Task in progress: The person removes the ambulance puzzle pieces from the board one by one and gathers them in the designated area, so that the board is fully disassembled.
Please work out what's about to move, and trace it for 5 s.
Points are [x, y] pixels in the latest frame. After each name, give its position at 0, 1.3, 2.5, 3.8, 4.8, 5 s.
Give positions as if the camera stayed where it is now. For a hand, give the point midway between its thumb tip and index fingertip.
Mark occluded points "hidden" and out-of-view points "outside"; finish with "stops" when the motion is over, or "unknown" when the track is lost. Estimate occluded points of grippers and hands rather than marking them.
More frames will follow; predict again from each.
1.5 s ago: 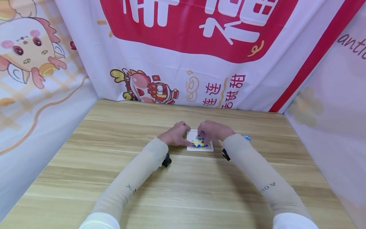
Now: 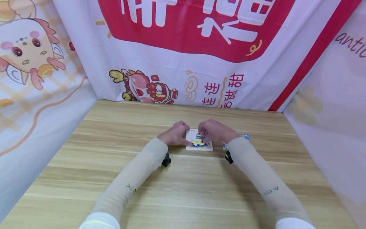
yellow puzzle piece with blue window: [200, 137] [213, 135] [240, 146] stops
right hand: [198, 138] [213, 130] [238, 142] [236, 143] [220, 136] [213, 136]

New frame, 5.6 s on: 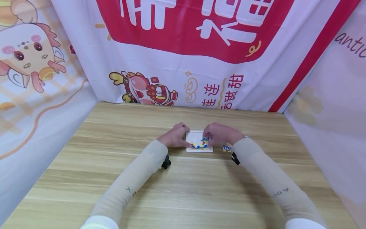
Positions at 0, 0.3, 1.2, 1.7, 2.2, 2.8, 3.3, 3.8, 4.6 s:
blue and red puzzle piece: [205, 140] [205, 140] [206, 140] [205, 140] [206, 140] [206, 140] [206, 140] [206, 140] [213, 131]
right hand: [202, 142] [202, 143] [203, 142] [205, 142] [204, 143] [205, 144] [205, 143] [206, 139] [213, 130]

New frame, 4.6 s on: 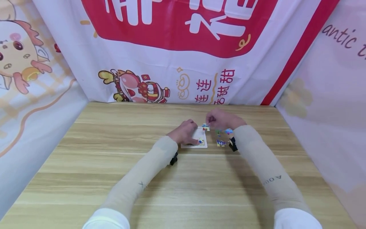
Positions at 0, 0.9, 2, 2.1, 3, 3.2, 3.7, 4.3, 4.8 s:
blue and red puzzle piece: [206, 127] [243, 138] [243, 144] [242, 144] hidden hidden [242, 144] stops
left hand: [195, 135] [195, 133] [195, 134] [195, 134] [180, 135] stops
right hand: [205, 126] [243, 136] [242, 142] [242, 141] [195, 136] [188, 139] [185, 141] stops

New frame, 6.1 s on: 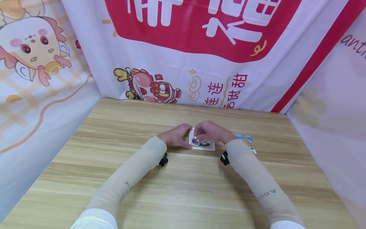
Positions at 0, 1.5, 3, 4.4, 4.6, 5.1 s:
yellow puzzle piece with dark blue stripe: [196, 142] [233, 161] stops
right hand: [194, 138] [231, 157] [201, 144] stops

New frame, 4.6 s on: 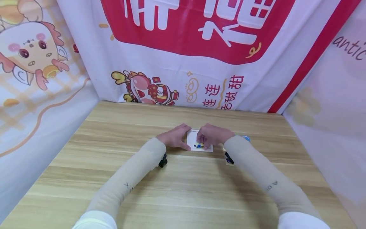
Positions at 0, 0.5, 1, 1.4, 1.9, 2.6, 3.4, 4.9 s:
yellow puzzle piece with blue wheel: [199, 146] [199, 146] [199, 145] [200, 144] [201, 145] [206, 144] [243, 159] [241, 162]
right hand: [199, 146] [200, 146] [200, 145] [200, 145] [199, 142] [208, 140] [245, 155] [213, 144]

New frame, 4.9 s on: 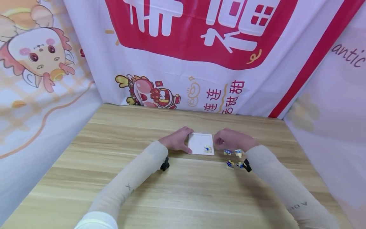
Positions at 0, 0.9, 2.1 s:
cream corner puzzle piece with wheel: [208, 149] [208, 149] [248, 152]
right hand: [214, 147] [204, 147] [245, 147]

